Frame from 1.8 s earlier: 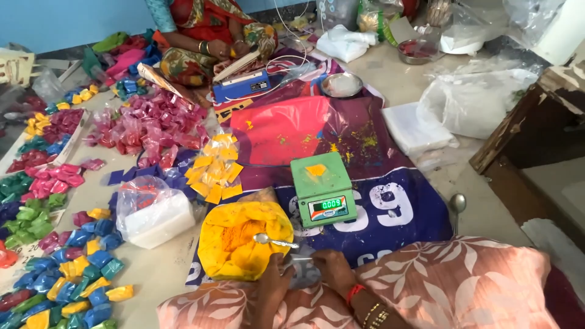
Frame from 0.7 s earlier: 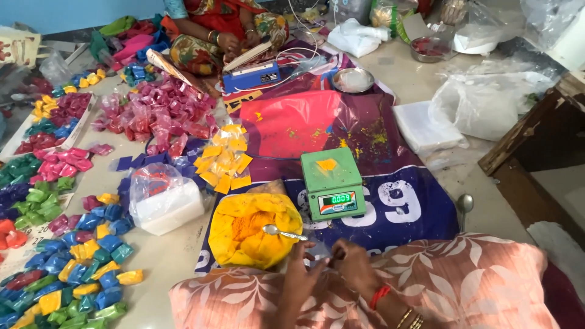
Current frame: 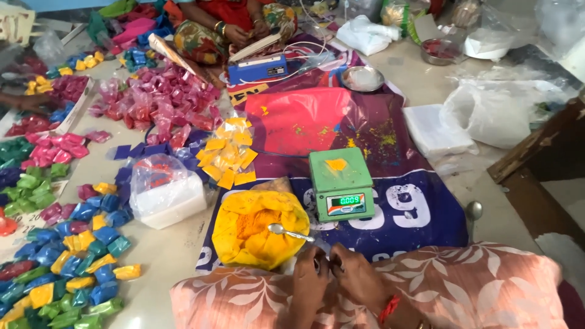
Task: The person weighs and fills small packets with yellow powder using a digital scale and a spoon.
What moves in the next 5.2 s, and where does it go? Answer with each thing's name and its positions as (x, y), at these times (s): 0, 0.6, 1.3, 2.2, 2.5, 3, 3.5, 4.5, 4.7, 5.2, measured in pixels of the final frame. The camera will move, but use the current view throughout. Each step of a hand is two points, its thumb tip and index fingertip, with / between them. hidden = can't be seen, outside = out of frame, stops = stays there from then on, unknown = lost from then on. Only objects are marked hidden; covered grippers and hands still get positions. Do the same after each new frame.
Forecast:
metal spoon: (287, 232) (287, 232) (293, 234) (290, 235) (290, 229) hidden hidden (282, 201) (278, 196) (273, 202)
small clear packet for yellow powder: (326, 258) (323, 251) (279, 225) (239, 228) (233, 230) (235, 230) (242, 229) (256, 225) (260, 223) (265, 223)
left hand: (324, 258)/(322, 255) (317, 258)/(318, 242) (298, 243)/(284, 216) (252, 228)/(235, 218) (246, 228)/(228, 219) (249, 227)/(231, 217) (256, 231)/(238, 218) (267, 229)/(248, 216) (269, 229)/(250, 215) (274, 230)/(254, 212)
right hand: (335, 265)/(335, 256) (324, 259)/(324, 246) (296, 235)/(293, 234) (302, 245)/(305, 236) (299, 245)/(303, 239) (299, 225)/(292, 215) (292, 228)/(286, 224) (303, 196)/(300, 194) (298, 188)/(295, 189) (281, 198)/(280, 199)

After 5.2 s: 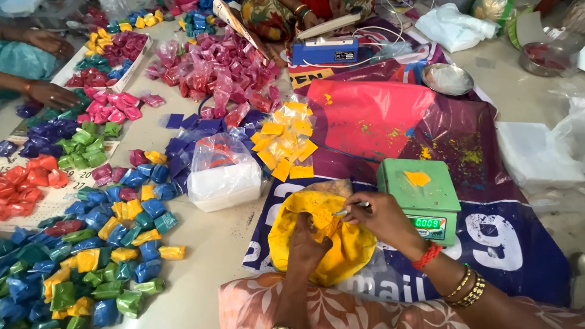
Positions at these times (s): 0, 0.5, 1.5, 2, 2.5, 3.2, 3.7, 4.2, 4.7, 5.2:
metal spoon: (344, 213) (342, 205) (347, 209) (346, 203) (353, 210) (359, 211) (363, 212) (337, 221) (331, 226) (347, 225)
small clear packet for yellow powder: (320, 228) (317, 227) (320, 229) (319, 227) (319, 227) (317, 225) (307, 219) (300, 217) stops
left hand: (330, 238)/(309, 213) (330, 239)/(308, 212) (330, 240)/(312, 216) (329, 237)/(309, 213) (330, 236)/(308, 211) (331, 229)/(309, 210) (327, 225)/(311, 209) (316, 219)/(298, 208) (312, 215)/(296, 208) (312, 216)/(296, 208)
right hand: (350, 207)/(347, 208) (353, 197)/(349, 198) (354, 199)/(352, 200) (358, 193)/(355, 196) (365, 198)/(361, 202) (352, 226)/(337, 214) (382, 220)/(377, 213) (352, 217)/(348, 210) (347, 221)/(340, 219) (366, 225)/(360, 222)

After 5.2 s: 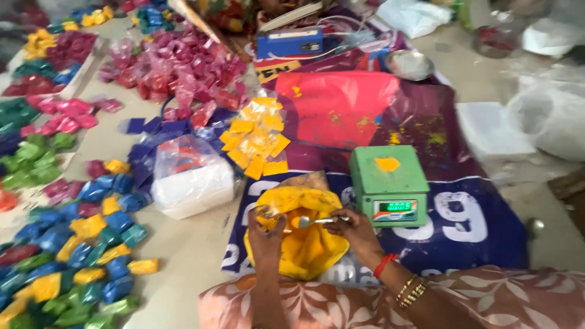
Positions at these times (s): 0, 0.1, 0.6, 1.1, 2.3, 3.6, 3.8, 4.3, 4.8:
metal spoon: (318, 221) (328, 220) (426, 189) (398, 175) (324, 240) stops
small clear packet for yellow powder: (387, 164) (387, 164) (387, 164) (387, 164) (387, 164) (292, 117) stops
small clear packet for yellow powder: (268, 218) (266, 218) (276, 223) (279, 222) (293, 223) (289, 219) (287, 215) (286, 233) hidden
left hand: (282, 216)/(265, 210) (280, 217)/(265, 210) (283, 222)/(266, 213) (286, 223)/(269, 212) (300, 228)/(287, 213) (312, 240)/(301, 218) (309, 232)/(294, 210) (314, 233)/(291, 213) (293, 221)/(290, 218)
right hand: (336, 219)/(331, 217) (349, 220)/(345, 216) (445, 197)/(440, 194) (409, 195)/(403, 181) (421, 210)/(416, 202) (305, 115)/(303, 114) (299, 175)/(292, 172) (301, 227)/(301, 224) (323, 208)/(319, 204)

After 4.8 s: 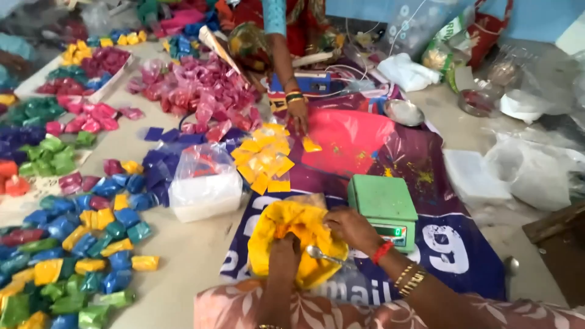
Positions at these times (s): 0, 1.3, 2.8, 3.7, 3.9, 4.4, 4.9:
small clear packet for yellow powder: hidden hidden (356, 270) (358, 272) (359, 274) (361, 270) (355, 289)
left hand: (298, 242)/(295, 240) (307, 259)/(302, 248) (351, 276)/(344, 281) (353, 269)/(348, 276) (354, 269)/(350, 277) (366, 275)/(352, 254) (348, 271)/(347, 270)
right hand: (331, 229)/(328, 226) (352, 303)/(360, 280) (371, 275)/(367, 265) (372, 280)/(369, 272) (369, 284)/(370, 275) (365, 278)/(373, 277) (364, 281)/(362, 276)

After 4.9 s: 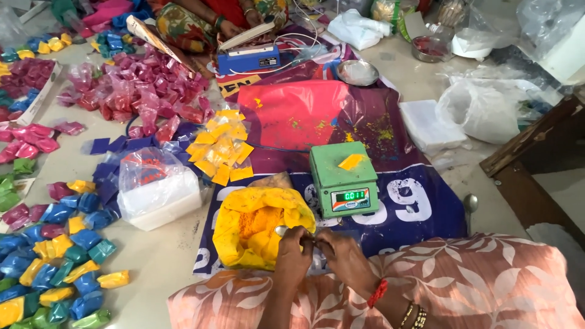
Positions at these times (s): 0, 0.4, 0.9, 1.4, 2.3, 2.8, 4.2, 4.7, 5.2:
metal spoon: (291, 232) (291, 232) (291, 232) (291, 232) (299, 227) (298, 233) (286, 229) (288, 220) (292, 196)
small clear packet for yellow powder: (316, 253) (316, 252) (317, 248) (323, 248) (296, 229) (236, 223) (239, 224) (250, 225) (259, 223)
left hand: (308, 238)/(307, 237) (310, 240)/(307, 241) (314, 240)/(310, 236) (321, 242)/(318, 239) (311, 238)/(296, 218) (252, 222)/(232, 216) (255, 223)/(234, 214) (263, 228)/(238, 212) (270, 228)/(247, 210)
right hand: (322, 244)/(320, 240) (324, 246)/(319, 237) (321, 257)/(319, 247) (327, 251)/(324, 248) (306, 232)/(303, 233) (309, 237)/(318, 223) (291, 228)/(287, 226) (302, 218)/(298, 217) (310, 187)/(306, 188)

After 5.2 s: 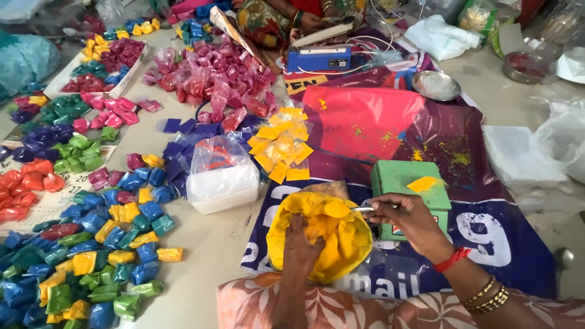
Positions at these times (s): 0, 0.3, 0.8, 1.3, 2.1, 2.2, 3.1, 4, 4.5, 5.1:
metal spoon: (355, 209) (351, 214) (332, 220) (360, 206) (344, 230) stops
small clear packet for yellow powder: (423, 185) (423, 185) (423, 185) (423, 185) (423, 185) (423, 185) (471, 219) (384, 246) (374, 222) (337, 123)
small clear packet for yellow powder: (314, 229) (316, 229) (318, 227) (320, 225) (385, 263) (404, 268) (436, 178) (417, 175) (417, 175) hidden
left hand: (324, 237)/(302, 213) (326, 238)/(307, 214) (328, 236)/(308, 213) (334, 234)/(313, 211) (382, 275)/(381, 251) (400, 281)/(404, 251) (418, 170)/(418, 171) (381, 239)/(380, 240) (353, 209)/(347, 204) (322, 201)/(323, 201)
right hand: (377, 204)/(370, 204) (371, 208)/(364, 208) (347, 218)/(339, 216) (383, 216)/(376, 204) (389, 283)/(373, 248) (403, 279)/(391, 259) (500, 205)/(500, 202) (410, 266)/(394, 250) (380, 215)/(378, 214) (345, 110)/(345, 113)

